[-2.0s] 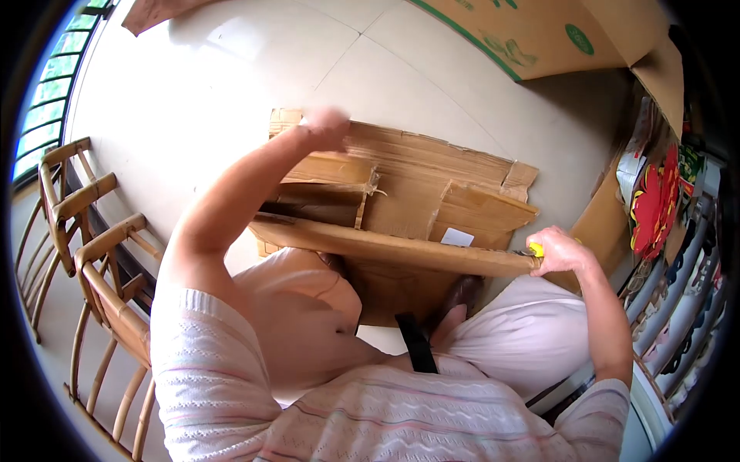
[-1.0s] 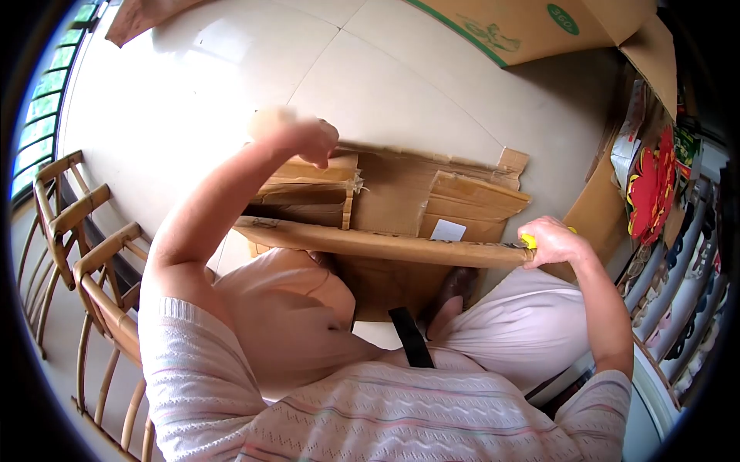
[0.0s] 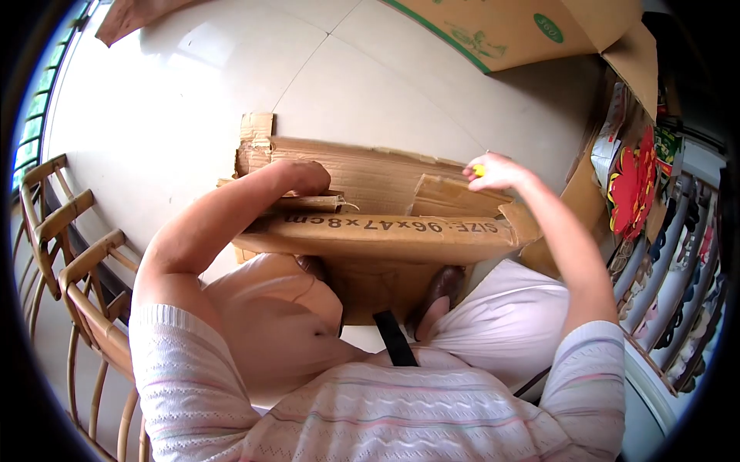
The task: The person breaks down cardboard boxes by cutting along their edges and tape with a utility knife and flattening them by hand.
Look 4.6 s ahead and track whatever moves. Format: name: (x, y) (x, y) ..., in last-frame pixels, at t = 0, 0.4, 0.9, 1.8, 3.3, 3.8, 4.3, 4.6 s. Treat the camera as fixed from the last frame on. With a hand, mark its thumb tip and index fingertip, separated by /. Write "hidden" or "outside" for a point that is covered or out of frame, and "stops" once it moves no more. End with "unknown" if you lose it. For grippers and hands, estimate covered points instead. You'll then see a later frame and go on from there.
yellow utility knife: (479, 171) (448, 223) (462, 200) (463, 203) (500, 157) (494, 192) (480, 179) (472, 185)
left hand: (309, 193)/(307, 196) (312, 198)/(315, 201) (309, 184)/(309, 187) (309, 177)/(323, 144) (305, 181)/(313, 178) (308, 186)/(315, 183) (311, 181)/(301, 177) (306, 179)/(300, 176)
right hand: (472, 188)/(466, 173) (441, 235)/(438, 222) (438, 221)/(439, 185) (455, 212)/(444, 196) (498, 160)/(499, 149) (490, 199)/(486, 190) (479, 187)/(479, 178) (465, 197)/(464, 191)

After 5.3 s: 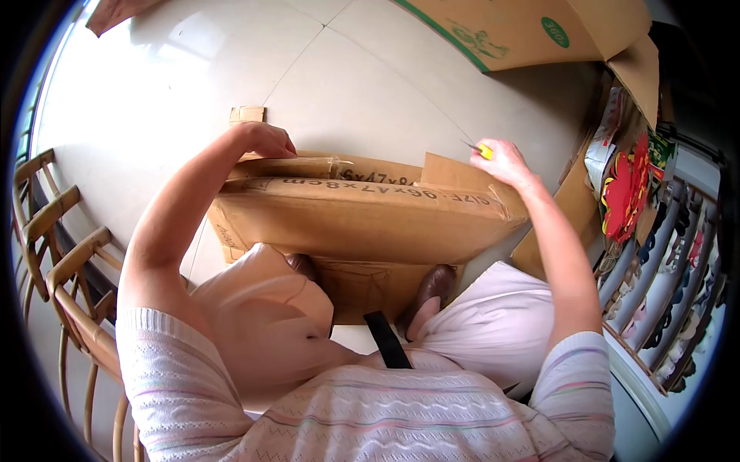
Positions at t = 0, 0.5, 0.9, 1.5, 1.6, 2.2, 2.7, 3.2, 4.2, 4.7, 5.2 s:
flat brown cardboard box with size print: (368, 225) (367, 227) (369, 224) (367, 222) (366, 219) (341, 220) (341, 223) (350, 225) (375, 223) (373, 225) (369, 229)
yellow utility knife: (487, 152) (491, 196) (486, 188) (477, 180) (475, 175) (481, 187) (485, 197) (488, 209) (484, 178) (474, 184) (471, 197)
left hand: (297, 164)/(294, 162) (298, 158)/(293, 160) (293, 159)/(290, 161) (294, 153)/(291, 154) (299, 144)/(286, 147) (238, 127)/(231, 128) (230, 143)/(236, 142) (231, 161)/(224, 157) (329, 222)/(347, 192) (323, 228)/(339, 204) (322, 243)/(331, 216)
right hand: (474, 162)/(477, 151) (493, 231)/(477, 186) (491, 220)/(477, 203) (484, 216)/(467, 195) (481, 210)/(468, 189) (484, 221)/(475, 192) unknown

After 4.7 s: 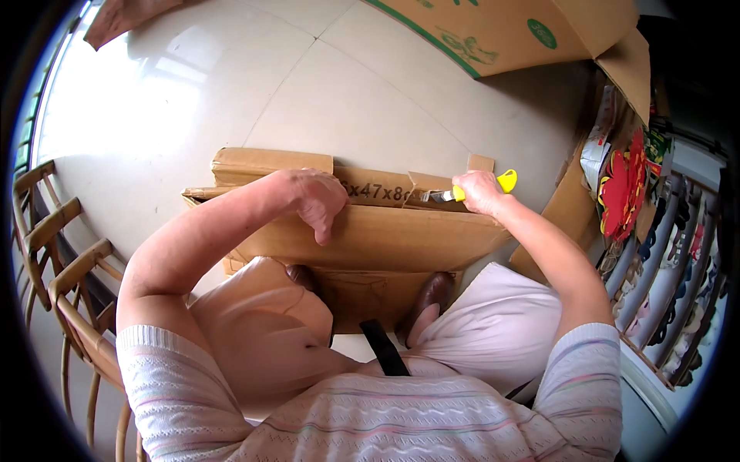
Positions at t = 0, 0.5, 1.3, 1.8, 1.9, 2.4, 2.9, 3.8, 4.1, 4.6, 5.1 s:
flat brown cardboard box with size print: (368, 234) (364, 238) (363, 241) (358, 234) (360, 232) (365, 230) (368, 236) (343, 224) (339, 231) stops
yellow utility knife: (468, 191) (465, 203) (457, 206) (452, 179) (461, 176) (495, 163) (491, 192) (461, 181) (464, 186) (465, 189) (470, 200)
left hand: (317, 238)/(333, 215) (317, 254)/(326, 226) (320, 253)/(319, 237) (324, 223)/(331, 201) (322, 219)/(334, 195) (321, 213)/(335, 189) (320, 225)/(331, 205) (296, 159)/(290, 128) (292, 168)/(289, 136) (295, 169)/(289, 168) (278, 182)/(285, 168)
right hand: (466, 198)/(456, 188) (455, 222)/(440, 189) (448, 226)/(444, 201) (447, 195)/(444, 177) (449, 191)/(447, 173) (489, 169)/(488, 160) (483, 204)/(482, 200) (449, 203)/(454, 179) (450, 208)/(456, 183) (451, 211)/(454, 183) (456, 220)/(459, 192)

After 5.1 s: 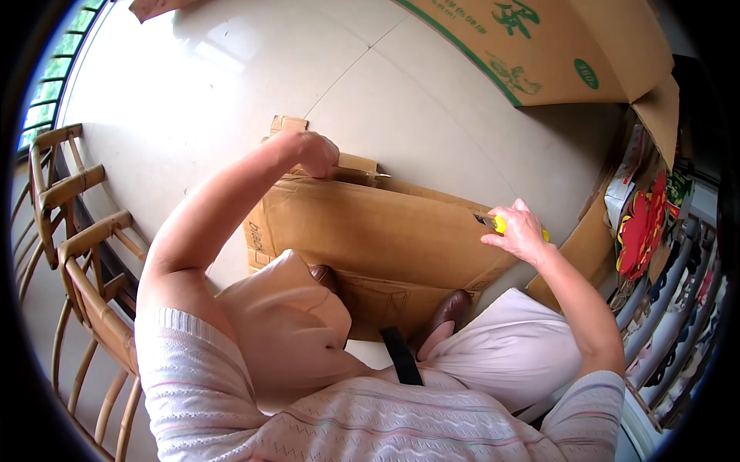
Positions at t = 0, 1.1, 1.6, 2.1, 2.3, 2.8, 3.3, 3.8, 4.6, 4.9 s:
flat brown cardboard box with size print: (376, 243) (375, 238) (374, 229) (372, 227) (367, 223) (379, 228) (376, 231) (377, 240) (376, 220) (376, 220)
yellow utility knife: (502, 225) (499, 220) (482, 192) (480, 191) (481, 197) (460, 206) (457, 198) (459, 196) (477, 242) (582, 397)
left hand: (320, 183)/(327, 170) (323, 173)/(327, 174) (355, 136)/(327, 150) (331, 161)/(317, 148) (330, 158)/(317, 148) (331, 158)/(318, 147) (331, 158)/(320, 148) (330, 149)/(320, 142) (333, 452)/(331, 446) (336, 448)/(338, 440)
right hand: (486, 242)/(492, 216) (485, 237)/(492, 214) (472, 212)/(475, 190) (468, 210)/(472, 184) (473, 205)/(472, 180) (442, 210)/(462, 208) (440, 207)/(457, 206) (439, 207)/(457, 208) (464, 251)/(468, 241) (559, 391)/(561, 387)

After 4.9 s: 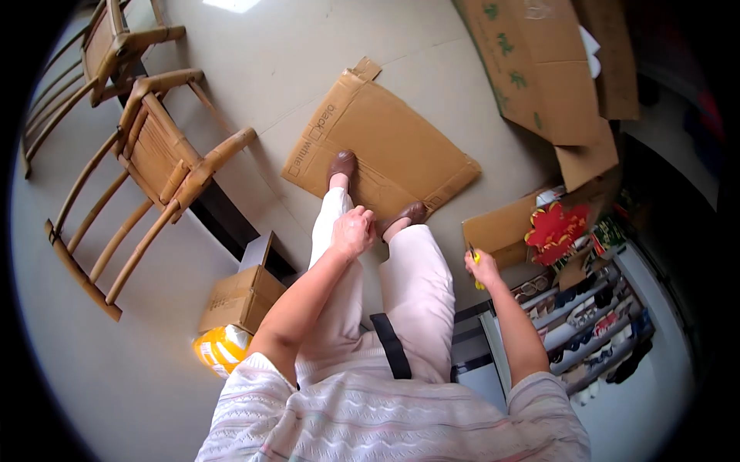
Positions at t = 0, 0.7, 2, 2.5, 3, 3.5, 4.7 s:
yellow utility knife: (478, 268) (489, 348) (647, 230) (585, 177) (560, 310) (585, 327) (535, 265)
left hand: (368, 225)/(370, 221) (305, 257)/(308, 249) (666, 211)/(648, 220) (605, 147)/(597, 162) (575, 300)/(566, 304) (595, 327)/(587, 321) (512, 195)/(502, 184)
right hand: (466, 256)/(467, 258) (484, 332)/(483, 331) (637, 234)/(660, 173) unknown

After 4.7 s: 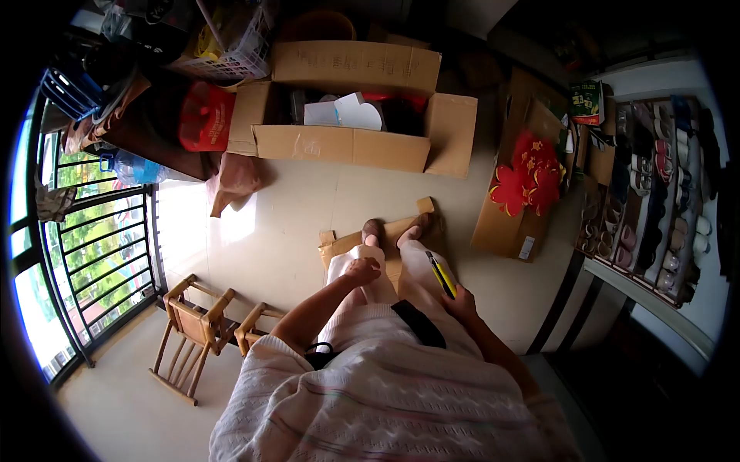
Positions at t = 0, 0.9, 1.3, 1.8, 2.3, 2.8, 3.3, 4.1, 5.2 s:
yellow utility knife: (443, 277) (418, 276) (409, 281) (418, 270) (423, 227) (426, 264) (429, 271) (429, 246) (436, 235)
large open cardboard box with green print: (349, 113) (351, 116) (347, 126) (346, 126) (351, 146) (354, 140) (360, 141) (316, 146) (218, 150)
left hand: (378, 272)/(377, 267) (335, 138)/(339, 127) (319, 172)/(321, 170) (325, 182)/(325, 183) (347, 208)/(346, 208) (321, 124)/(313, 113) (315, 97)/(307, 82) (280, 159)/(281, 159) (299, 201)/(302, 202)
right hand: (441, 295)/(452, 293) (410, 289)/(424, 295) (400, 294)/(414, 298) (410, 285)/(420, 289) (418, 232)/(418, 241) (421, 275)/(427, 283) (423, 280)/(431, 288) (424, 255)/(429, 263) (429, 251)/(434, 258)

